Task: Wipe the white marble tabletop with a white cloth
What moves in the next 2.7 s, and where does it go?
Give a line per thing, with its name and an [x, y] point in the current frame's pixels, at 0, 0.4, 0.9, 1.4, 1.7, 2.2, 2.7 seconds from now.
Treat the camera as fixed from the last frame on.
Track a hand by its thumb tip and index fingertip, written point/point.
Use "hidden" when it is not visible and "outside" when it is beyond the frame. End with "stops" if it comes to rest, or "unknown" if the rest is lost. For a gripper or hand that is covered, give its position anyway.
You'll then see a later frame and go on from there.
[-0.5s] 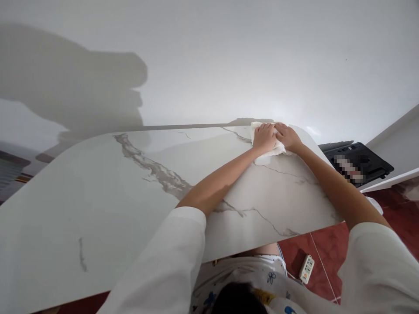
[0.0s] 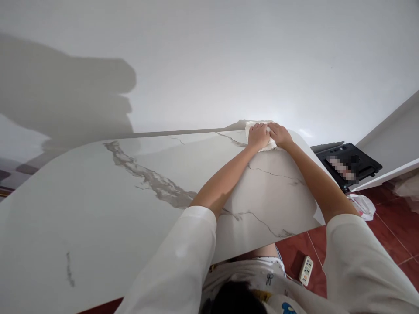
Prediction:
white cloth with scalloped edges: [262, 136] [259, 157] [266, 231] [286, 178] [278, 150] [277, 135] [301, 155]
left hand: [266, 131]/[270, 128] [261, 151]/[266, 144] [265, 225]/[268, 194] [291, 171]/[287, 156] [280, 142]/[279, 134] [283, 129]/[282, 125] [310, 149]/[307, 142]

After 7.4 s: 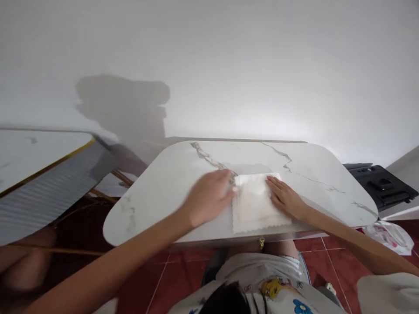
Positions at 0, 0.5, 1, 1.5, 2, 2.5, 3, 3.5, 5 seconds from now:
white cloth with scalloped edges: [261, 202] [225, 196] [194, 151] [179, 154] [133, 217] [186, 206] [202, 153] [204, 146] [236, 164]
right hand: [270, 195]/[264, 181] [230, 189]/[230, 175] [190, 146]/[195, 138] [174, 149]/[181, 141] [128, 212]/[140, 186] [188, 193]/[190, 177] [200, 147]/[202, 139] [202, 139]/[203, 137] [236, 158]/[234, 149]

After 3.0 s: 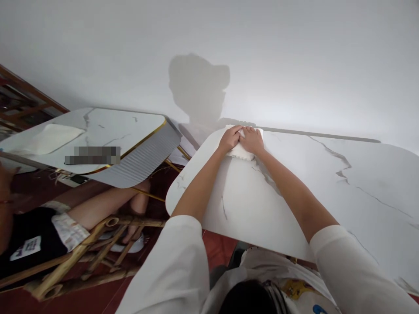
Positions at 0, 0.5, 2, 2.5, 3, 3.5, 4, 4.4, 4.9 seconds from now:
white cloth with scalloped edges: [243, 142] [245, 135] [276, 159] [274, 138] [275, 146] [262, 195] [299, 198] [302, 156] [298, 140]
left hand: [239, 133]/[245, 127] [242, 125]/[247, 123] [274, 149]/[278, 142] [273, 127]/[277, 129] [274, 137]/[279, 135] [263, 185]/[268, 171] [300, 189]/[299, 172] [302, 147]/[304, 140] [299, 131]/[302, 130]
right hand: [241, 136]/[244, 127] [245, 127]/[245, 125] [278, 153]/[275, 142] [277, 130]/[273, 128] [278, 141]/[276, 131] [266, 191]/[264, 172] [304, 194]/[299, 174] [304, 150]/[301, 138] [302, 133]/[299, 128]

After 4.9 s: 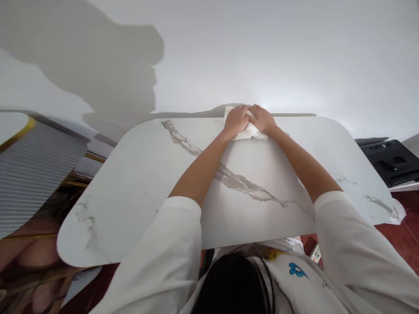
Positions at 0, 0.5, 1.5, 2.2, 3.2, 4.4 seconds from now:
white cloth with scalloped edges: [247, 123] [249, 146] [286, 175] [275, 124] [283, 205] [280, 127]
left hand: [245, 113]/[249, 112] [247, 139]/[249, 128] [285, 166]/[286, 151] [276, 117]/[278, 117] [283, 194]/[283, 172] [286, 118]/[285, 113]
right hand: [249, 115]/[246, 109] [252, 141]/[249, 129] [289, 168]/[284, 151] [279, 118]/[273, 112] [290, 194]/[280, 174] [286, 118]/[280, 112]

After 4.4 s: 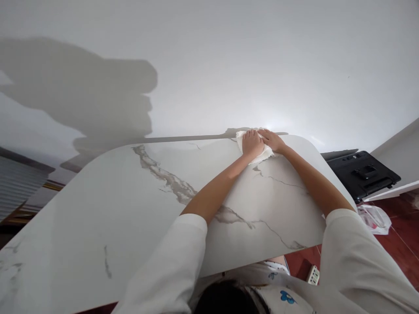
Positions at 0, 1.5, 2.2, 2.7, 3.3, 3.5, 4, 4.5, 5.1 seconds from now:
white cloth with scalloped edges: [255, 147] [325, 202] [292, 147] [236, 146] [101, 178] [60, 216] [64, 267] [128, 185] [143, 156]
left hand: [258, 138]/[258, 133] [335, 194]/[327, 176] [296, 142]/[298, 135] [232, 140]/[237, 135] [94, 170]/[107, 157] [54, 206]/[71, 184] [58, 253]/[75, 221] [120, 178]/[129, 161] [136, 150]/[147, 139]
right hand: [259, 138]/[255, 133] [334, 192]/[324, 177] [298, 142]/[294, 136] [236, 142]/[234, 135] [97, 170]/[103, 158] [56, 202]/[62, 186] [60, 253]/[65, 226] [126, 177]/[127, 163] [140, 149]/[147, 139]

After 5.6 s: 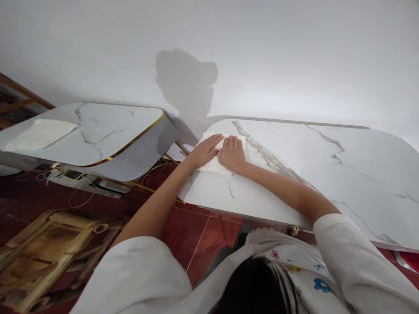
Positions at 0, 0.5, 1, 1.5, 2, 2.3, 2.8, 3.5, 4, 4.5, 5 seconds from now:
white cloth with scalloped edges: [220, 154] [233, 188] [248, 143] [252, 127] [250, 136] [240, 160] [254, 195] [271, 132] [270, 126] [267, 138] [259, 182]
left hand: [220, 149]/[225, 137] [231, 178]/[236, 161] [246, 134]/[249, 128] [250, 119]/[255, 115] [249, 128]/[253, 123] [238, 150]/[241, 141] [253, 183]/[253, 167] [272, 124]/[275, 119] [270, 118]/[274, 116] [267, 131]/[272, 124] [260, 173]/[262, 158]
right hand: [220, 149]/[228, 137] [234, 182]/[237, 164] [250, 137]/[248, 130] [254, 120]/[254, 117] [251, 132]/[253, 124] [240, 155]/[243, 142] [258, 188]/[255, 170] [275, 127]/[272, 120] [275, 118]/[271, 117] [270, 135]/[270, 125] [262, 179]/[260, 161]

